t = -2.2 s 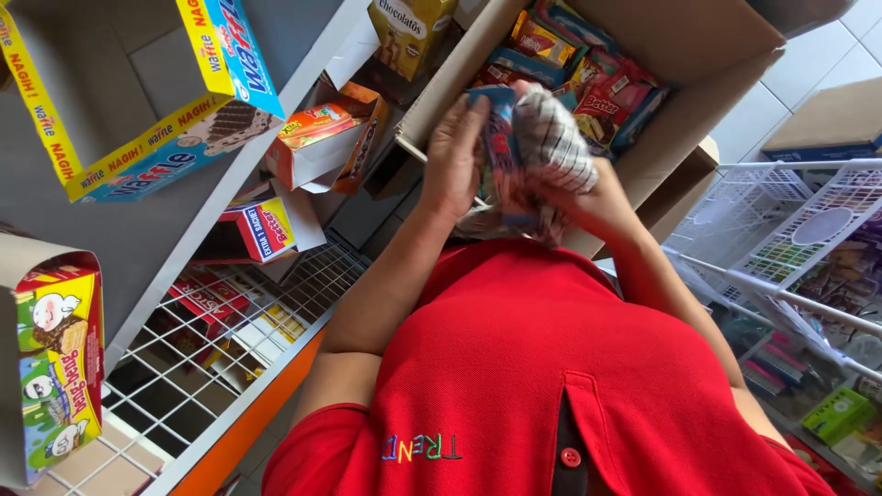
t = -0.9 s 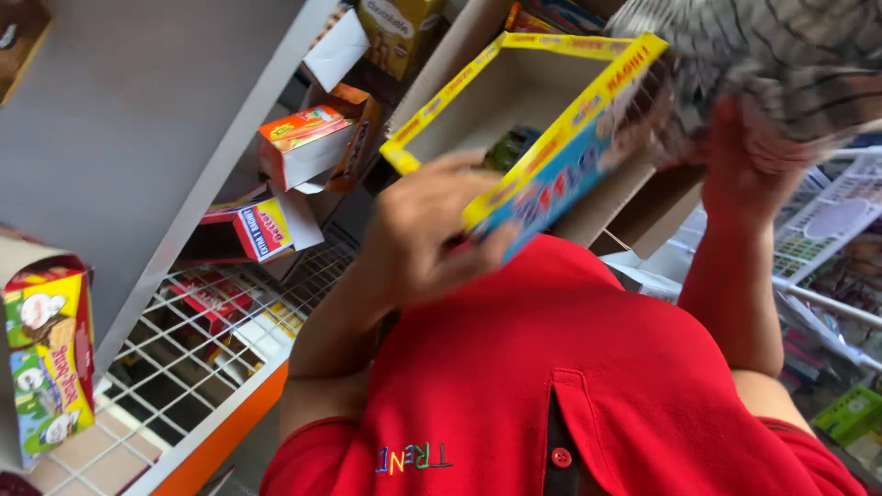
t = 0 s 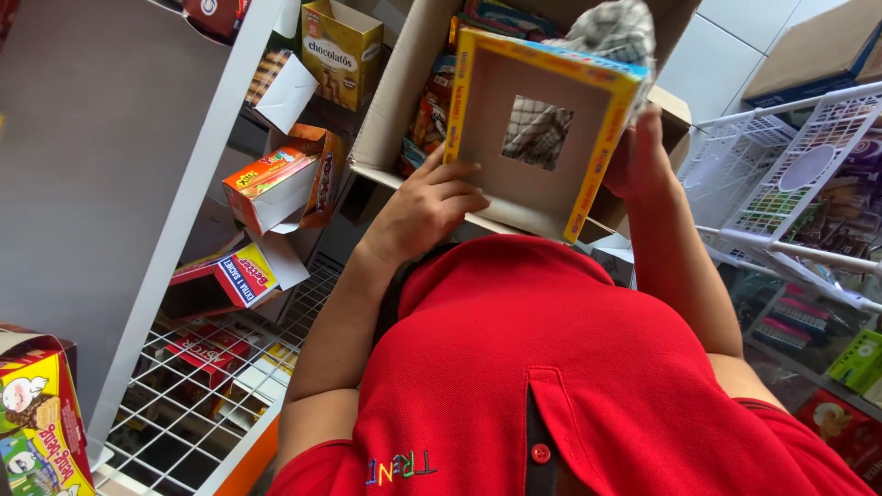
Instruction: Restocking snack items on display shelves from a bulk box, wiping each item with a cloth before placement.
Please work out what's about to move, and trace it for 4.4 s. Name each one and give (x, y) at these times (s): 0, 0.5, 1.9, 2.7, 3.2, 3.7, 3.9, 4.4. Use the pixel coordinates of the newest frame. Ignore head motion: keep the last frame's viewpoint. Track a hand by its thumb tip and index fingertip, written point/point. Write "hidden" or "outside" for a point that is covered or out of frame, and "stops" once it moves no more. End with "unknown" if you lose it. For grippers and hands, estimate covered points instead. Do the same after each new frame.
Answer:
white checkered cloth: (606, 41) (573, 63) (525, 96) (577, 95) (607, 94) (676, 75) (654, 104) (634, 145)
yellow and blue Waffle display box: (540, 131) (507, 172) (435, 144) (87, 245) (128, 148) (121, 197) stops
left hand: (468, 211)/(483, 207) (437, 166)/(421, 93) (401, 146)/(362, 101) outside outside (116, 269)/(47, 250) (430, 166)/(423, 151) (492, 180)/(483, 172)
right hand: (648, 112)/(590, 92) (602, 136)/(582, 105) (519, 150)/(515, 115) unknown

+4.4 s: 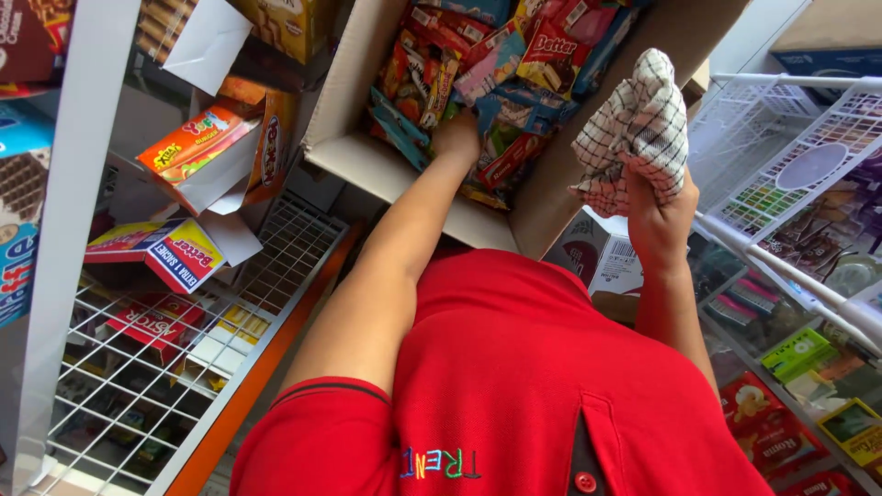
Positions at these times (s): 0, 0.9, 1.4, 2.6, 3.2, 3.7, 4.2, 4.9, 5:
white checkered cloth: (637, 135) (651, 160) (487, 76) (386, 184) (571, 68) (407, 131) (468, 130) (632, 75) (622, 87)
blue Waffle snack packet: (487, 116) (513, 103) hidden (359, 35) (407, 105) (312, 123) outside outside outside
left hand: (473, 130)/(464, 117) (503, 127)/(506, 114) (503, 175)/(507, 91) (354, 117)/(337, 35) (298, 116)/(316, 39) (301, 130)/(310, 73) outside outside outside
right hand: (633, 161)/(634, 153) (652, 187)/(648, 181) (485, 132)/(483, 78) (396, 257)/(378, 180) (567, 126)/(582, 64) (435, 186)/(415, 121) (478, 173)/(472, 121) (616, 99)/(650, 58) (611, 111)/(644, 56)

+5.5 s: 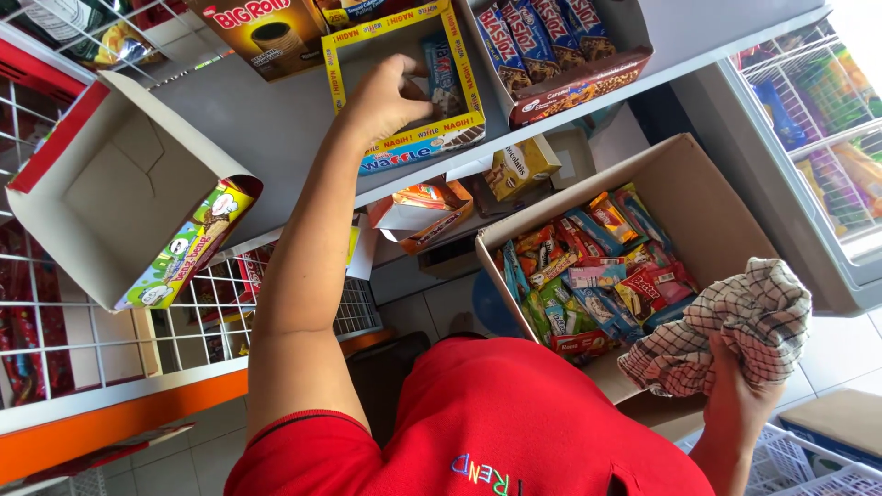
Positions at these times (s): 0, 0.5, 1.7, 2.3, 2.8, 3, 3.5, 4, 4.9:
white checkered cloth: (728, 328) (808, 355) (606, 290) (630, 267) (623, 261) (637, 274) (631, 213) (540, 306) (693, 307)
blue Waffle snack packet: hidden hidden (577, 258) (552, 264) (548, 256) (558, 240) (574, 297) (565, 216) (389, 33)
left hand: (428, 103)/(421, 65) (379, 111)/(370, 114) (525, 278)/(529, 262) (529, 250)/(544, 228) (524, 233)/(547, 200) (530, 216)/(541, 182) (568, 243)/(596, 250) (546, 222)/(579, 217) (411, 50)/outside
right hand: (716, 336)/(744, 315) (790, 375)/(816, 365) (594, 317)/(598, 296) (596, 309)/(605, 279) (597, 291)/(601, 276) (609, 295)/(626, 270) (591, 255)/(620, 212) (555, 325)/(552, 296) (691, 316)/(717, 309)

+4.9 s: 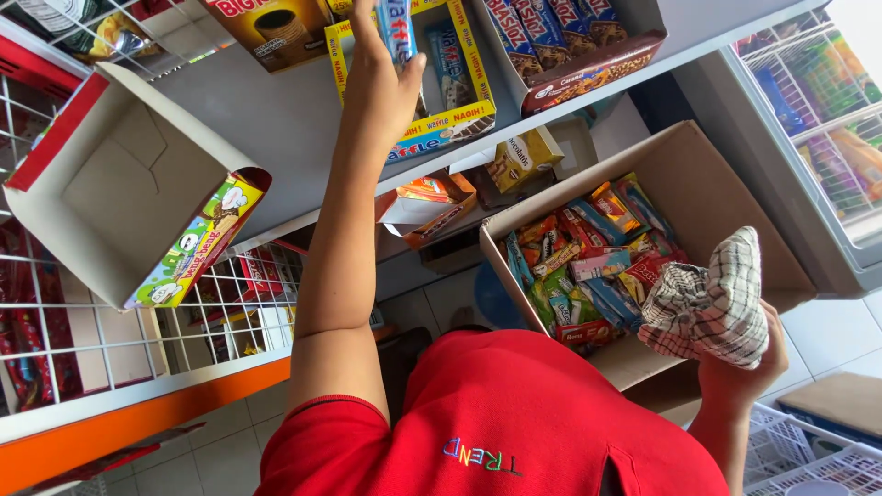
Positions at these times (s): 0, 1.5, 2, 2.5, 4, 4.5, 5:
white checkered cloth: (710, 306) (719, 301) (735, 304) (698, 307) (593, 323) (640, 290) (627, 290)
blue Waffle snack packet: (398, 34) (403, 96) hidden hidden hidden (389, 108) (389, 108)
left hand: (420, 52)/outside (407, 131)/(407, 48) (413, 137)/(424, 102) unknown
right hand: (708, 315)/(734, 307) (708, 317)/(738, 307) (722, 323)/(752, 312) (687, 302)/(695, 289) (603, 330)/(609, 309) (600, 330)/(628, 297) (598, 316)/(601, 293)

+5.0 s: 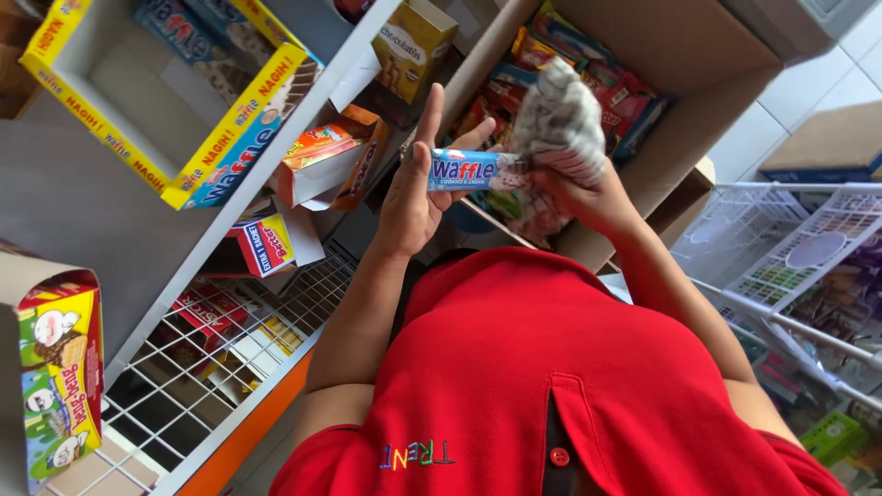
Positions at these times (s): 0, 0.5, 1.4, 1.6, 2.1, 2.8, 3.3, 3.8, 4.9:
white checkered cloth: (558, 138) (555, 174) (515, 179) (550, 148) (569, 138) (577, 136) (590, 132) (761, 149) (543, 133)
blue Waffle snack packet: (475, 171) (468, 143) (377, 140) outside (91, 67) (136, 90) (151, 112) hidden (138, 91)
left hand: (414, 144)/(431, 84) (460, 142)/(462, 103) (387, 170)/(381, 121) (104, 126)/(11, 88) (103, 72)/(10, 30) (136, 82)/(126, 92) (119, 55)/(97, 26) (250, 178)/(252, 156) (531, 180)/(527, 133)
right hand: (540, 179)/(533, 153) (555, 208)/(562, 169) (511, 215)/(517, 139) (532, 194)/(548, 133) (556, 182)/(567, 152) (561, 180)/(570, 150) (571, 171)/(583, 146) (758, 142)/(757, 142) (557, 156)/(552, 113)

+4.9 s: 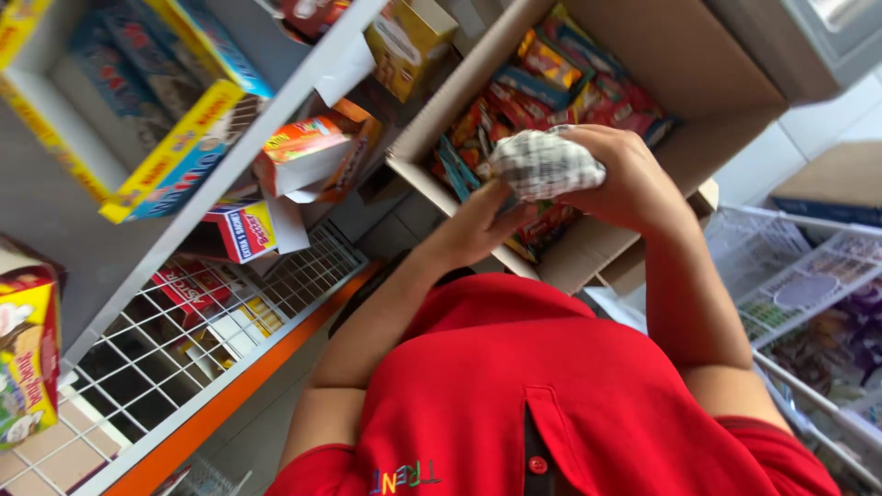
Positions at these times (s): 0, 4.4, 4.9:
white checkered cloth: (544, 165) (773, 135) (612, 141)
right hand: (556, 191)/(557, 146) (739, 160)/(756, 167) (600, 143)/(598, 131)

